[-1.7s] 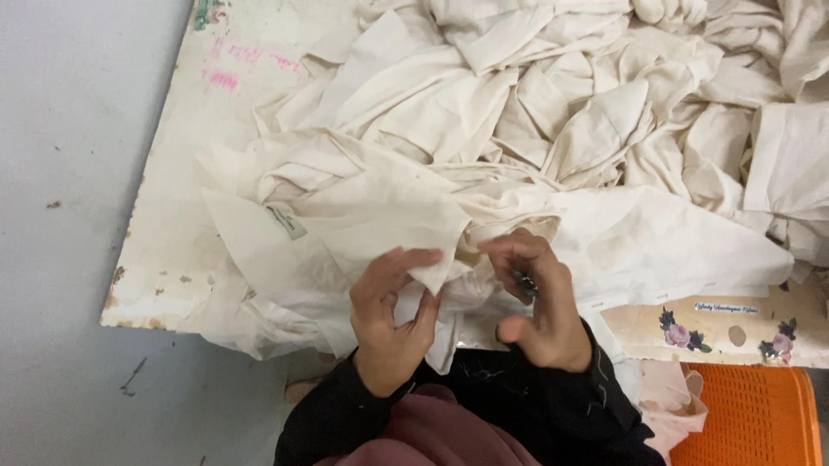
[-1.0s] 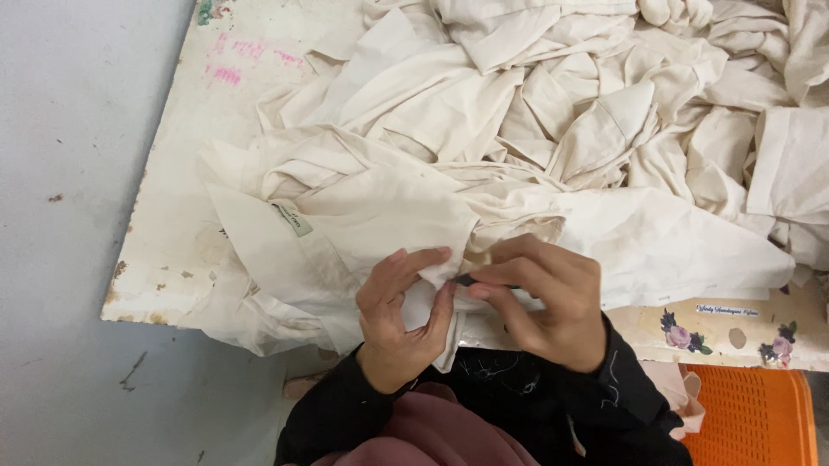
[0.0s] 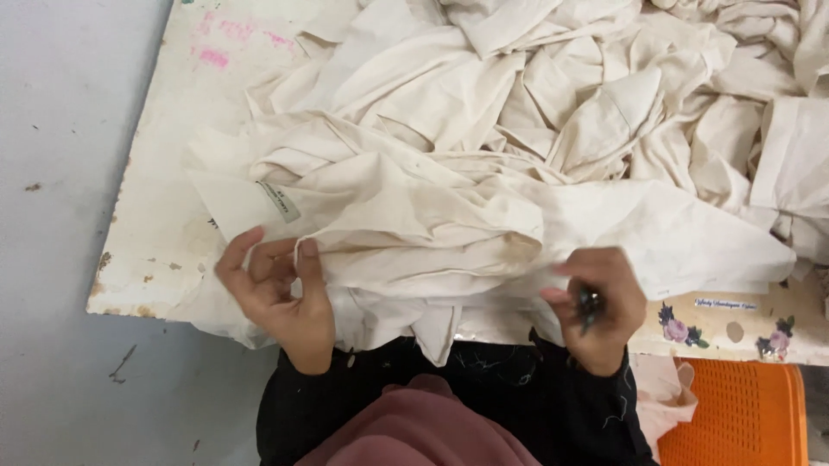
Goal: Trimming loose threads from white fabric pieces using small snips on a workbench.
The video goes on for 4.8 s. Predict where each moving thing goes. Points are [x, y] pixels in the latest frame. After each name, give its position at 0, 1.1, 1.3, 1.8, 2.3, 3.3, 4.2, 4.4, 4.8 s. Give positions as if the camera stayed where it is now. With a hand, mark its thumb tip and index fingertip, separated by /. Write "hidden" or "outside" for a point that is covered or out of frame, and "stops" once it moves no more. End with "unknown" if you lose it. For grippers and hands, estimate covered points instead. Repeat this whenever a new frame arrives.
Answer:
black thread snips with green handle: [588, 306] [596, 292] [602, 298] [539, 268] [558, 240] [556, 281] [543, 321] [581, 393] [542, 306]
white shirt with collar label: [421, 239] [456, 247] [455, 250] [459, 239] [455, 216] [451, 240] [452, 241] stops
left hand: [309, 239]/[257, 233] [484, 271]/[468, 249] [455, 260]/[446, 235] [474, 267]/[470, 263] [475, 262]/[506, 230] [396, 202]/[368, 149] [464, 289]/[460, 265] [457, 259]/[465, 240] [480, 285]/[474, 243]
right hand: [529, 282]/[544, 268] [546, 282]/[525, 277] [549, 283]/[535, 277] [475, 266]/[475, 257] [521, 228]/[513, 204] [505, 272]/[514, 269] [502, 297]/[492, 298] [532, 394]/[522, 369] [515, 306]/[532, 282]

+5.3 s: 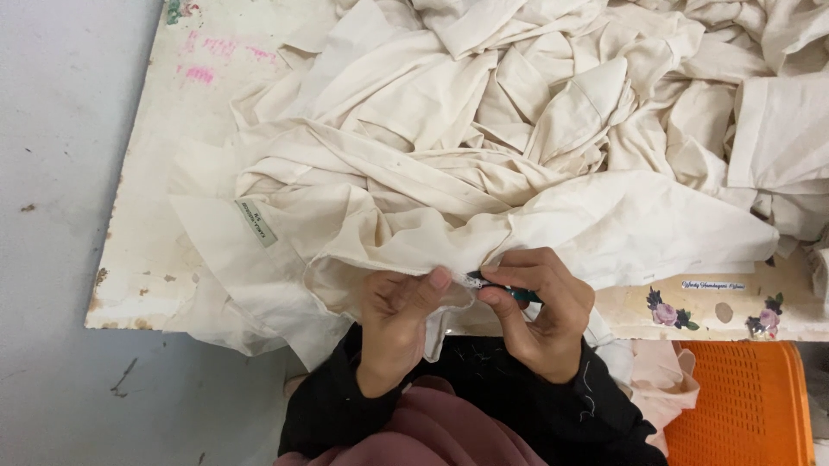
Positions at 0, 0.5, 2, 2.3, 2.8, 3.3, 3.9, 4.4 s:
black thread snips with green handle: [505, 289] [514, 348] [514, 343] [527, 297] [488, 338] [599, 284] outside [653, 233]
white shirt with collar label: [427, 233] [424, 231] [427, 227] [426, 227] [422, 252] [412, 269] [467, 106] [412, 188]
left hand: [444, 272]/[454, 276] [441, 268]/[453, 278] [436, 262]/[450, 282] [427, 257]/[434, 270] [293, 258]/[303, 235] [228, 254]/[246, 230] outside [181, 186]/[205, 186]
right hand: [478, 287]/[489, 275] [483, 306]/[464, 321] [482, 292]/[476, 299] [484, 307]/[494, 295] [467, 331]/[453, 326] [555, 286]/[552, 258] outside [609, 216]/[598, 205]

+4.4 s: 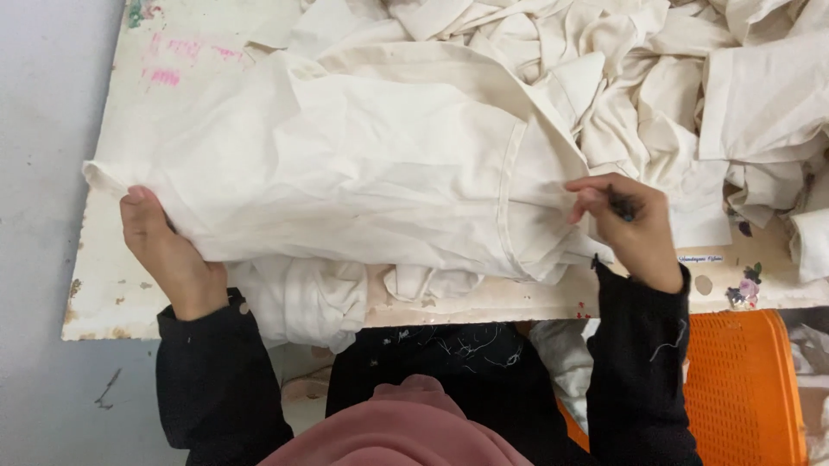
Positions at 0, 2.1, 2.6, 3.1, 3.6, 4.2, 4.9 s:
black thread snips with green handle: [622, 205] [775, 290] [435, 154] [467, 178] [451, 128] [538, 78] [498, 136]
white shirt with collar label: [376, 175] [472, 148] [454, 209] [399, 170] [410, 187] [439, 187] [443, 167]
left hand: [135, 186]/[162, 184] [226, 174]/[214, 172] [398, 108]/[378, 63] outside [316, 53]/[350, 73] [423, 80]/[406, 98] [414, 63]/[419, 88]
right hand: [577, 191]/[567, 180] [714, 280]/[711, 272] [413, 157]/[399, 126] [429, 195]/[414, 195] [413, 142]/[415, 93] [487, 68]/[487, 79] [483, 116]/[445, 100]

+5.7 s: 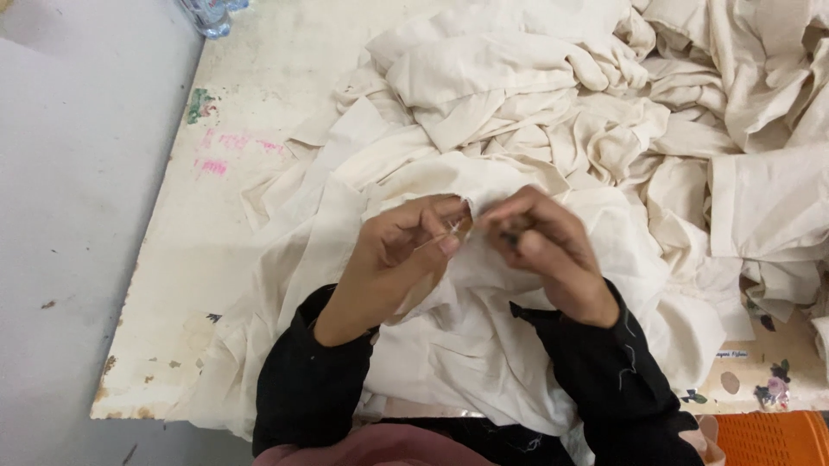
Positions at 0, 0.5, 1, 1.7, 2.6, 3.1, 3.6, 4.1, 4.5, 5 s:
black thread snips with green handle: [509, 239] [541, 206] [543, 200] [499, 243] [802, 248] [747, 180] [586, 309] [764, 376] [714, 364] [668, 359]
white shirt with collar label: [473, 291] [482, 299] [479, 296] [468, 293] [442, 317] [457, 306] [442, 306] [474, 343] [482, 323] [483, 319]
left hand: [453, 241]/[448, 253] [474, 232]/[439, 208] [446, 229]/[443, 263] [423, 211]/[431, 235] [287, 308]/[304, 322] [265, 312]/[285, 312] [274, 319]/[288, 317] [266, 350]/[251, 374] [495, 359]/[471, 328] [530, 360]/[529, 365]
right hand: [513, 233]/[487, 213] [497, 197]/[526, 224] [498, 191]/[503, 193] [488, 242]/[489, 231] [741, 204]/[727, 201] [706, 162]/[715, 142] [556, 303]/[555, 296] [694, 335]/[720, 339] [644, 347]/[642, 308] [626, 333]/[627, 323]

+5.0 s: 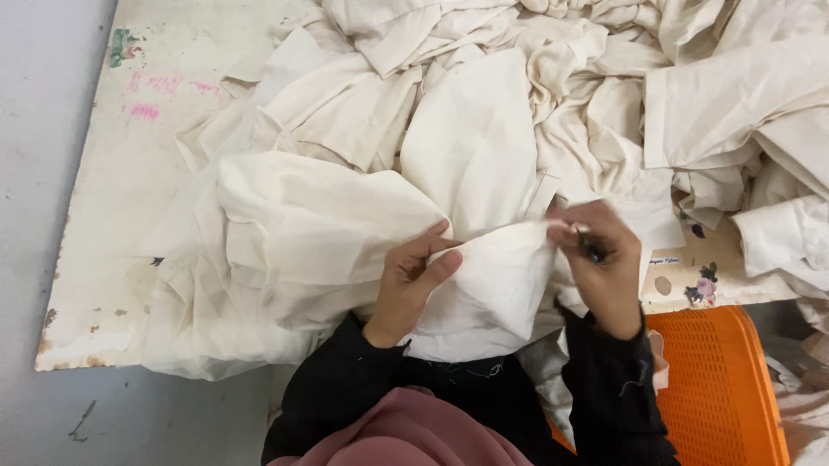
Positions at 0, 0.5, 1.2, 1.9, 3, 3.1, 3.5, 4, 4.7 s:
black thread snips with green handle: [591, 246] [667, 296] [610, 245] [562, 25] [559, 94] [533, 107] [517, 94] [417, 136] [398, 129]
white shirt with collar label: [421, 227] [419, 221] [416, 264] [391, 213] [378, 198] [379, 201] [390, 213] [376, 208] [383, 220]
left hand: [462, 255]/[465, 263] [466, 261]/[452, 283] [369, 311]/[375, 286] [268, 115]/[241, 86] [194, 84]/[132, 51] [217, 64]/[176, 22] [357, 123]/[362, 134] [357, 120]/[350, 159] [362, 120]/[358, 173]
right hand: [555, 228]/[555, 218] [622, 230]/[612, 241] [569, 243]/[549, 217] [513, 29]/[515, 41] [507, 114]/[510, 104] [487, 128]/[487, 111] [465, 99]/[469, 89] [396, 149]/[399, 118] [393, 129]/[395, 122]

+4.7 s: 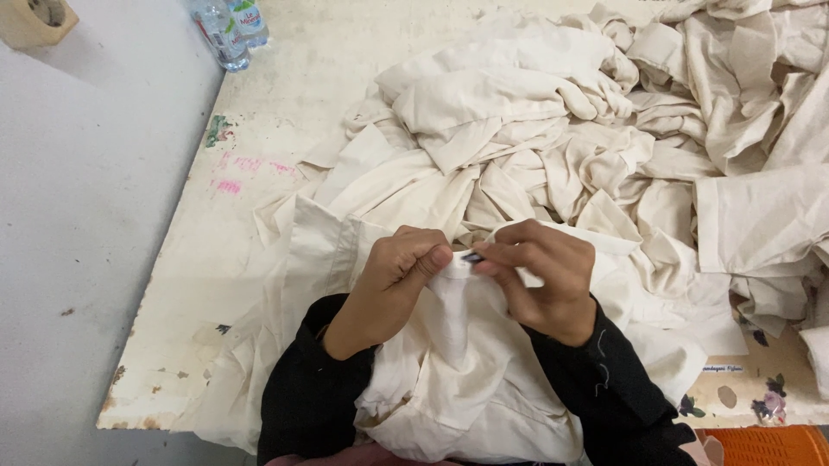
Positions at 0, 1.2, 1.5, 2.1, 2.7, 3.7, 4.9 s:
black thread snips with green handle: [482, 258] [511, 276] [506, 266] [513, 250] [580, 235] [522, 259] [587, 238]
white shirt with collar label: [460, 337] [467, 338] [466, 338] [466, 339] [471, 337] stops
left hand: [448, 245]/[437, 287] [446, 236]/[451, 266] [452, 242]/[455, 271] [434, 227]/[442, 252] [458, 251]/[487, 245] [468, 261]/[470, 281] [464, 252]/[437, 269]
right hand: [479, 258]/[479, 251] [488, 284]/[491, 251] [485, 272]/[484, 249] [474, 272]/[471, 241] [531, 232]/[553, 186] [502, 258]/[502, 242] [536, 221]/[535, 216]

